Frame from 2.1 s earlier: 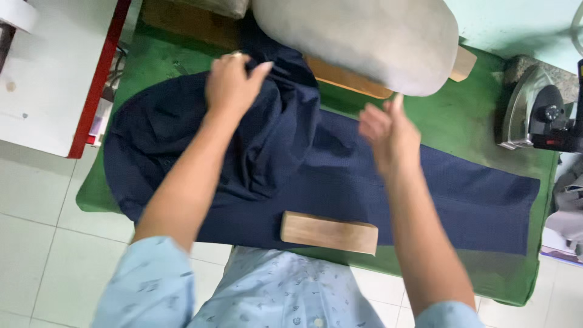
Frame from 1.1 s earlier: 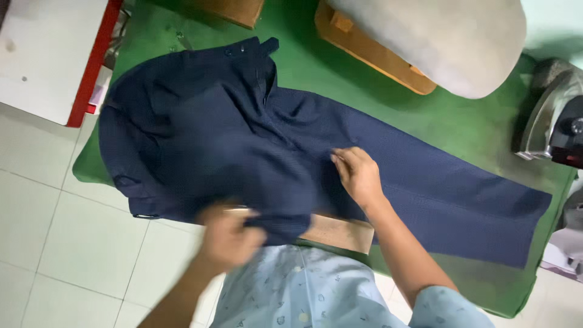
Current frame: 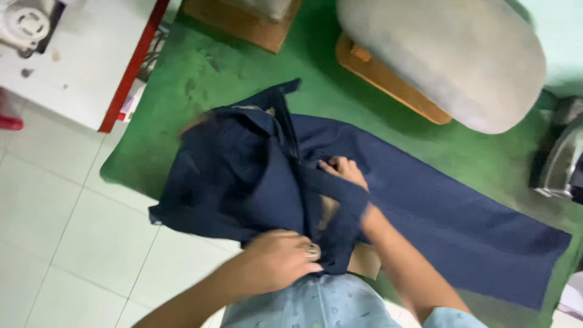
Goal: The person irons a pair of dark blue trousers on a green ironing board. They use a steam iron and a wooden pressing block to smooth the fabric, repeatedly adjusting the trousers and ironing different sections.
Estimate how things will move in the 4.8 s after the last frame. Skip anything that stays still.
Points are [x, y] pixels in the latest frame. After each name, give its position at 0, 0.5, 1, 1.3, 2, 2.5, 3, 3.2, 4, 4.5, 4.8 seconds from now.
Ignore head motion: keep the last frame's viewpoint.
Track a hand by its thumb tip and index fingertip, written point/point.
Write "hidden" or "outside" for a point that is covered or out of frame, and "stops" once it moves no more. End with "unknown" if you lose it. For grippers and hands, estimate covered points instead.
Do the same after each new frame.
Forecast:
dark blue trousers: [319, 187] [320, 198] [328, 181] [325, 181] [323, 180] [328, 178] [320, 172] stops
left hand: [319, 271]/[307, 269] [263, 127]/[255, 88] [248, 81]/[246, 67] [268, 115]/[249, 86] [266, 145]/[261, 146] [284, 207]/[295, 187] [336, 223]/[334, 203] [287, 204]/[270, 193] [327, 139]/[337, 118] [293, 195]/[314, 166] [280, 187]/[276, 180]
right hand: [334, 179]/[327, 163] [324, 185]/[330, 175] [324, 194]/[328, 165] [327, 160]/[322, 138] [329, 154]/[329, 130] [321, 138]/[329, 116] [309, 129]/[321, 100] [310, 127]/[323, 98] [320, 180]/[316, 161] [316, 158]/[323, 129] [316, 157]/[323, 129]

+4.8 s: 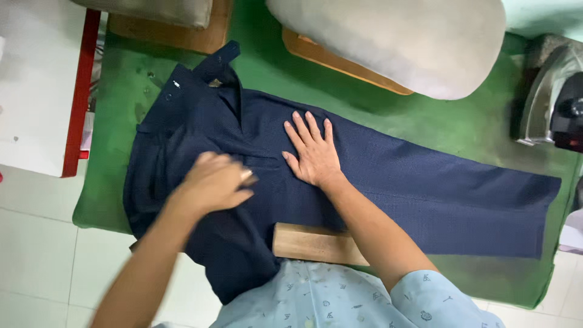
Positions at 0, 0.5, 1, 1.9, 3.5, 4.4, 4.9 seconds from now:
steam iron: [556, 105] [556, 105] [556, 105] [556, 105] hidden [331, 144] [325, 127]
left hand: [253, 197]/[249, 190] [295, 124]/[290, 104] [306, 129]/[293, 103] [333, 156]/[312, 129] [313, 140]/[300, 113] [277, 107]/[286, 99] [272, 124]/[271, 118]
right hand: [284, 158]/[286, 127] [287, 147]/[292, 118] [400, 191]/[428, 169] [504, 222]/[547, 221] unknown

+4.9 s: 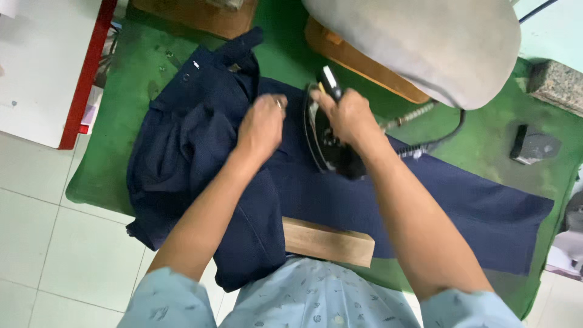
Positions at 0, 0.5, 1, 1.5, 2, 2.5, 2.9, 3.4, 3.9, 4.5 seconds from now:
steam iron: [335, 129] [327, 131] [376, 152] [407, 182] [403, 179] [394, 170] [357, 194] [332, 134] [347, 150] [394, 153]
grey padded sleeve board with wooden base: [412, 46] [412, 46] [412, 46] [404, 37] hidden hidden hidden hidden hidden hidden
left hand: [287, 119]/[286, 113] [291, 127]/[296, 107] [296, 118]/[296, 94] [414, 27]/[380, 34] unknown
right hand: [317, 102]/[337, 114] [312, 99]/[332, 113] [367, 124]/[383, 135] [390, 164]/[407, 173] [391, 160]/[409, 170] [379, 158]/[397, 161] [334, 199]/[354, 190] [312, 111]/[336, 122] [327, 131]/[351, 138] [363, 141]/[382, 140]

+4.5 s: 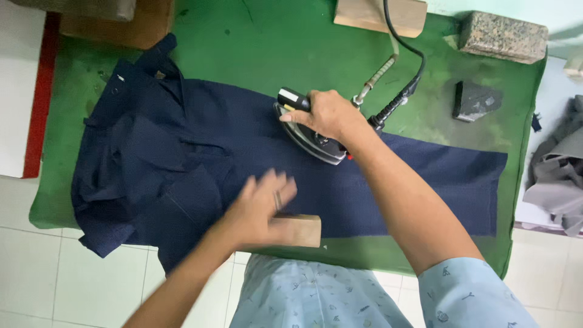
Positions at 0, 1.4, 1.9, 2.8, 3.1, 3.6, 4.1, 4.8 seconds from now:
steam iron: [317, 128] [382, 144] [404, 162] [398, 135] [377, 125] [346, 167] [345, 179] [413, 150]
wooden pressing block: [287, 231] [268, 116] [255, 100] stops
left hand: [294, 236]/[296, 189] [283, 139]/[297, 115] [333, 130]/[334, 115] [338, 109]/[336, 104] [386, 227]/[387, 194] [446, 222]/[440, 197] [464, 223]/[457, 189] [510, 204]/[487, 163]
right hand: [283, 121]/[311, 118] [356, 161]/[376, 153] [379, 189]/[400, 179] [366, 155]/[390, 145] [340, 141]/[360, 126] [307, 191]/[329, 174] [339, 196]/[336, 183] [396, 169]/[403, 141]

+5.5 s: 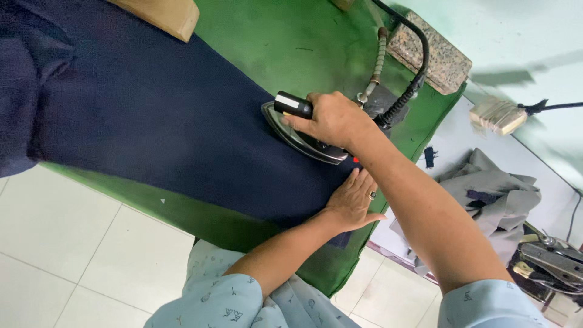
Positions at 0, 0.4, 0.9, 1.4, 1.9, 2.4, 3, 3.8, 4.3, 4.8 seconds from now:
steam iron: [314, 130] [336, 143] [326, 146] [251, 93] [215, 63] [225, 75] [303, 127] [265, 95] [244, 95] [329, 148]
wooden pressing block: [159, 14] [159, 14] [159, 14] [159, 14] outside outside [198, 50] outside outside [222, 74]
left hand: [388, 221]/[380, 180] [367, 253]/[377, 218] [354, 276]/[370, 237] [152, 29]/[153, 5] outside outside [196, 76]/[221, 58] outside outside [223, 102]/[240, 83]
right hand: [286, 125]/[310, 121] [312, 133]/[334, 125] [300, 137]/[329, 142] [211, 72]/[251, 84] [163, 33]/[210, 54] [188, 59]/[216, 65] [284, 129]/[298, 126] [206, 68]/[252, 86] [215, 85]/[233, 91] [315, 153]/[325, 151]

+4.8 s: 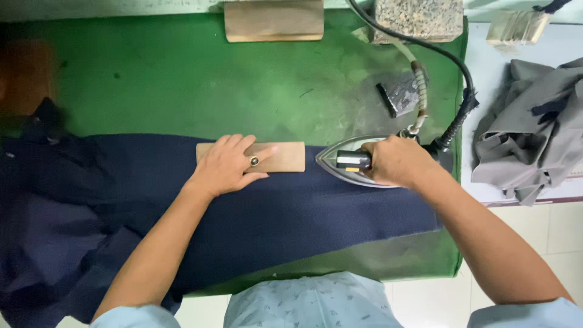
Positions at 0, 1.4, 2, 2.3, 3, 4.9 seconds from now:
dark blue trousers: [164, 214] [164, 214] [164, 214] [164, 214] [164, 214] [197, 79]
steam iron: [372, 162] [449, 168] [491, 117] [427, 59] [417, 51] hidden
wooden pressing block: [251, 157] [323, 151] [394, 158] [410, 151] [370, 157] hidden
left hand: [268, 181]/[270, 157] [334, 173]/[330, 150] [406, 183]/[386, 171] [418, 173]/[433, 143] [377, 174]/[382, 156] outside
right hand: [365, 177]/[371, 168] [441, 165]/[451, 161] [478, 90]/[495, 104] [428, 10]/[440, 24] [474, 58]/[468, 41] [516, 186]/[514, 165]

